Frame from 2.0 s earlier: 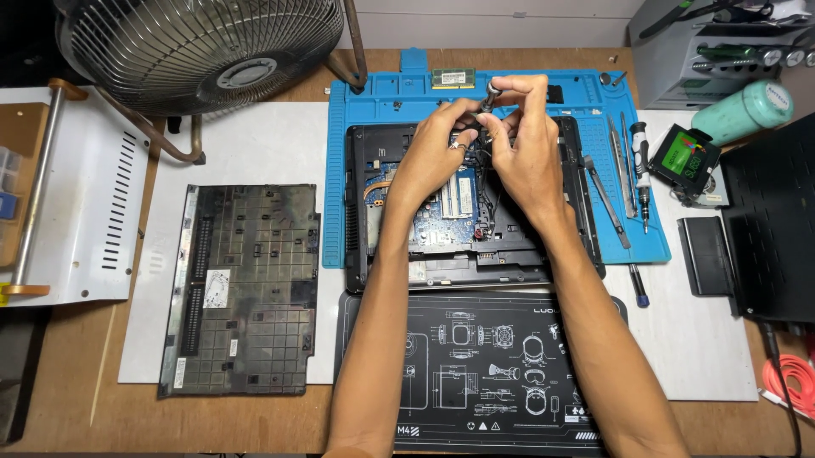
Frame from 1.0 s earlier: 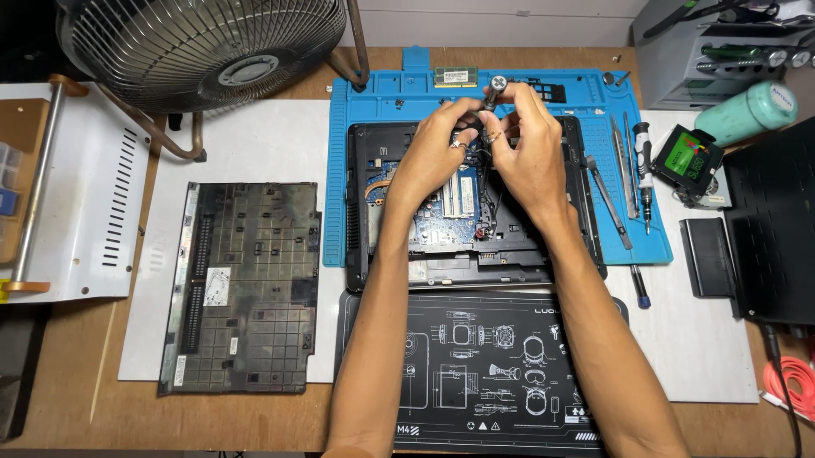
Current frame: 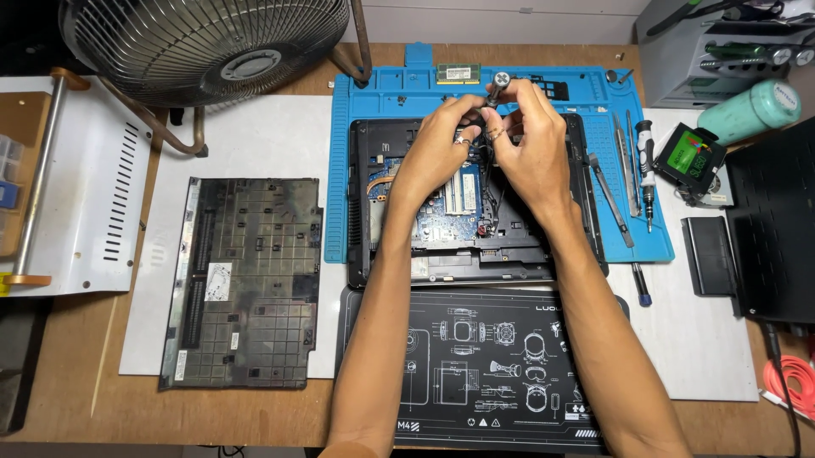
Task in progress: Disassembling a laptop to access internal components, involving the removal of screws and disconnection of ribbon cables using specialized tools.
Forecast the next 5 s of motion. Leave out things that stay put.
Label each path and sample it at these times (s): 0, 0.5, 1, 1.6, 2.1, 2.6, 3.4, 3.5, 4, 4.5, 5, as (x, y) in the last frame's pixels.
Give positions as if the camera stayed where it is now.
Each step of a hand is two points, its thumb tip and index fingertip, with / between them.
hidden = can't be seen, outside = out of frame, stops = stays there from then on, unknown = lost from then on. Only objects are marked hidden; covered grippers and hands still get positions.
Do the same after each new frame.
black precision screwdriver with silver cap: (494, 95) (506, 90) (521, 83) (524, 81) (525, 82) (531, 78) (519, 83) (521, 82) (529, 77) (562, 69) (534, 81)
left hand: (477, 128)/(489, 106) (452, 117)/(467, 87) (376, 99)/(383, 107) (388, 99)/(388, 99) (381, 101)/(387, 104) (462, 119)/(451, 118) (472, 115)/(470, 107) (472, 114)/(470, 107) (482, 109)/(478, 93) (498, 124)/(498, 121) (499, 157)/(495, 178)
right hand: (488, 109)/(492, 97) (498, 101)/(503, 87) (510, 95)/(518, 84) (514, 94)/(523, 82) (515, 95)/(521, 83) (524, 85)/(531, 66) (515, 86)/(523, 69) (517, 85)/(524, 67) (526, 81)/(531, 62) (560, 67)/(568, 53) (530, 82)/(538, 67)

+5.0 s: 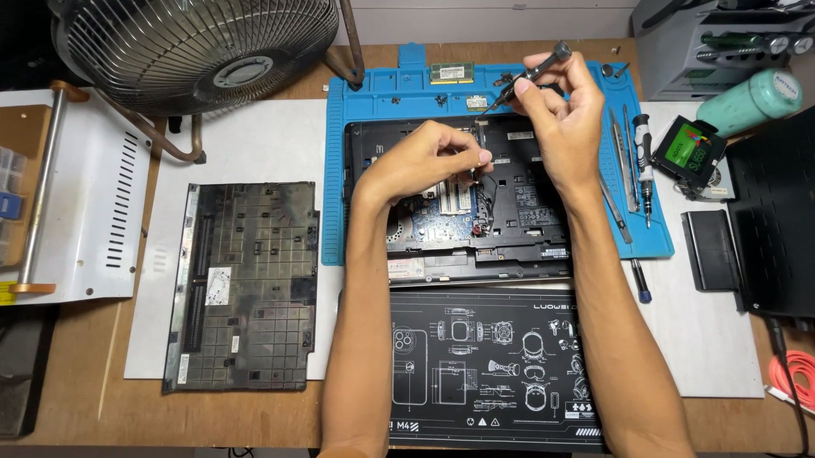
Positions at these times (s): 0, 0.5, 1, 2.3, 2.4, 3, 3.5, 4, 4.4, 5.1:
black precision screwdriver with silver cap: (525, 79) (516, 86) (502, 103) (499, 118) (501, 115) (503, 120) stops
left hand: (491, 156)/(488, 177) (475, 187)/(478, 187) stops
right hand: (521, 81)/(529, 65) (504, 97)/(509, 84) (490, 124)/(500, 114) (495, 134)/(491, 119) (491, 129)/(495, 116) (482, 134)/(500, 118) (485, 128)/(499, 117) (482, 129)/(496, 111) (494, 139)/(494, 114) (477, 130)/(499, 110)

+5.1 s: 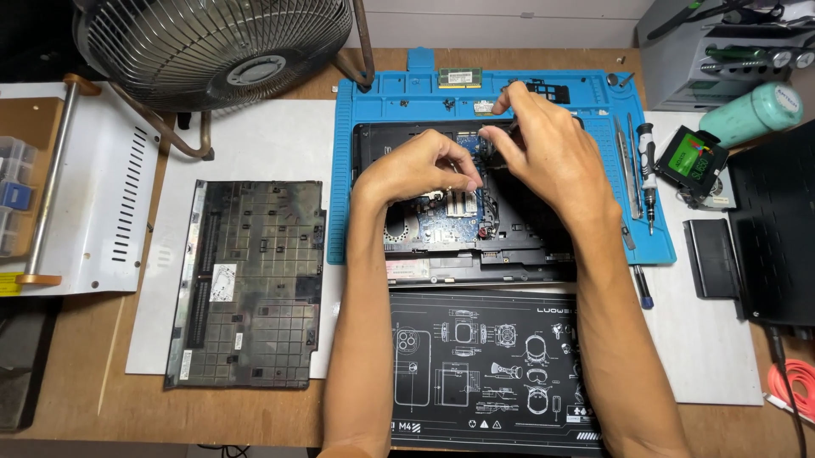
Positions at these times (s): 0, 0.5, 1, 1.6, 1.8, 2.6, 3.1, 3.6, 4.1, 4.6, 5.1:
black precision screwdriver with silver cap: (512, 127) (510, 130) (508, 126) (507, 125) (508, 126) (533, 94) (545, 106) (527, 150) (512, 158) (508, 158) (516, 146)
left hand: (477, 188)/(480, 191) (478, 189)/(481, 190) (479, 188)/(481, 190) (479, 188)/(483, 190) (481, 188)/(483, 189) (476, 125)/(481, 149) (474, 123)/(471, 143) (468, 125)/(472, 132) (468, 126)/(473, 131) (476, 126)/(472, 141) (477, 126)/(475, 140)
right hand: (486, 134)/(509, 115) (499, 139)/(501, 117) (498, 141)/(501, 120) (494, 139)/(502, 124) (493, 139)/(501, 124) (519, 103)/(526, 64) (527, 113)/(520, 93) (493, 185)/(501, 162) (484, 185)/(487, 170) (477, 184)/(489, 175) (482, 165)/(496, 160)

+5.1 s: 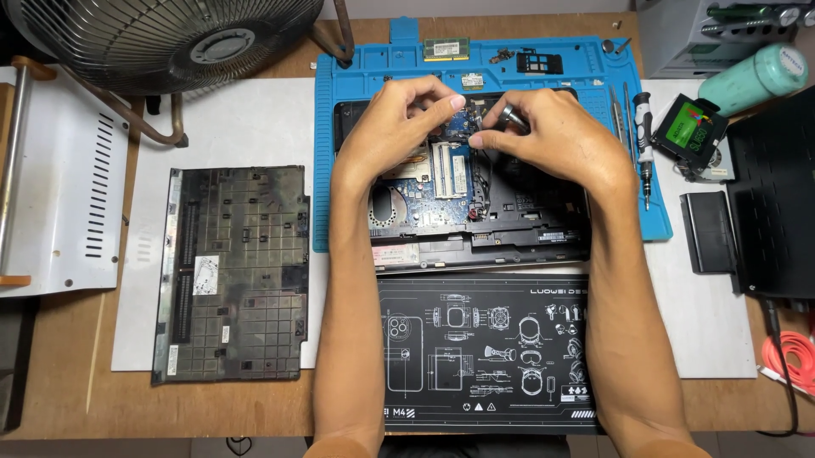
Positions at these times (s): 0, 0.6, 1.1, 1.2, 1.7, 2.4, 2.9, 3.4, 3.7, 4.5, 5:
black precision screwdriver with silver cap: (507, 120) (523, 95) (512, 68) (511, 64) (541, 56) (551, 55) (555, 53) (557, 53) (559, 54) (566, 52) (565, 51)
left hand: (464, 99)/(463, 114) (386, 54)/(400, 62) (362, 62)/(371, 76) (359, 70)/(364, 82) (356, 74)/(369, 85) (364, 69)/(357, 82) (373, 86)/(371, 84) (367, 73)/(371, 88) (363, 83)/(380, 89) (356, 88)/(374, 83) (367, 77)/(367, 88)
right hand: (470, 142)/(486, 136) (526, 103)/(538, 125) (500, 78)/(515, 73) (497, 71)/(511, 68) (526, 56)/(534, 49) (537, 57)/(545, 50) (541, 53)/(547, 46) (543, 53)/(549, 46) (544, 52)/(550, 45) (551, 51)/(557, 45) (551, 49)/(560, 41)

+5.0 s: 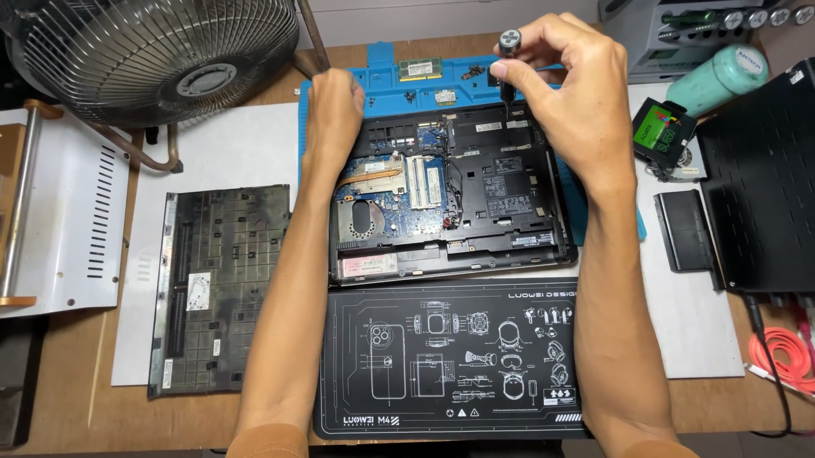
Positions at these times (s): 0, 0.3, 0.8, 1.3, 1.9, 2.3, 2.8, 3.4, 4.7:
black precision screwdriver with silver cap: (508, 65) (495, 52) (459, 51) (457, 52) (470, 50) (469, 47) (474, 44) (502, 43) (510, 259)
small black screw: hidden (383, 69) (419, 84) (423, 85) (427, 83) (424, 80) (427, 80) (440, 88) hidden
left hand: (346, 97)/(345, 108) (379, 80)/(381, 70) (415, 94)/(418, 87) (421, 95)/(423, 87) (423, 93)/(428, 86) (420, 89)/(425, 81) (423, 89)/(428, 81) (406, 91)/(411, 71) (453, 92)/(459, 70)
right hand: (495, 64)/(502, 56) (493, 41)/(510, 30) (462, 42)/(469, 34) (460, 43)/(470, 35) (473, 32)/(505, 40) (473, 32)/(488, 28) (479, 24)/(504, 28) (515, 21)/(528, 22) (497, 273)/(530, 263)

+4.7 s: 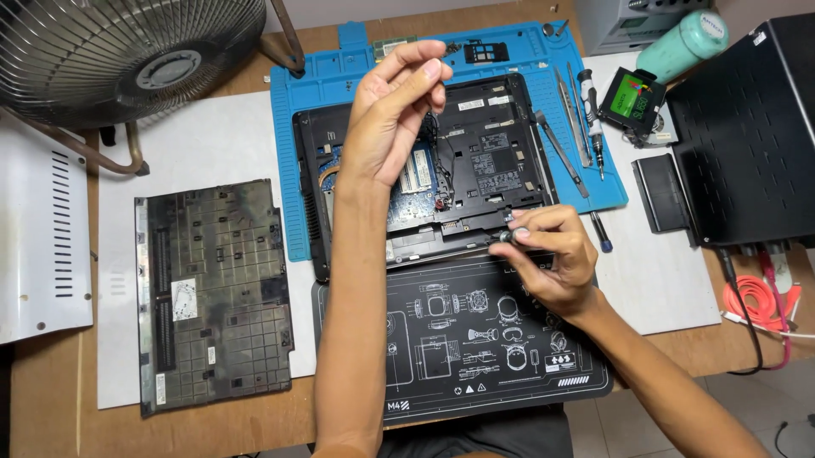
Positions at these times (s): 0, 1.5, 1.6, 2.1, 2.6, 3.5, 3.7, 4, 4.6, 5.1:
black precision screwdriver with silver cap: (507, 237) (585, 228) (590, 230) (585, 230) (588, 230) (602, 212) (576, 209) (530, 222) (527, 221) (518, 217)
left hand: (440, 71)/(443, 48) (517, 163)/(529, 144) (522, 177)/(534, 166) (539, 191)/(552, 183) (543, 196)/(554, 181) (515, 158)/(528, 134) (513, 154)/(527, 132) (509, 151)/(519, 123) (502, 141)/(513, 119) (432, 111)/(446, 96)
right hand: (494, 251)/(527, 238) (564, 227)/(597, 227) (569, 226)/(603, 230) (566, 223)/(598, 228) (565, 224)/(600, 226) (578, 206)/(655, 202) (553, 211)/(620, 215) (514, 234)/(553, 220) (509, 235)/(549, 216) (509, 230)/(541, 207)

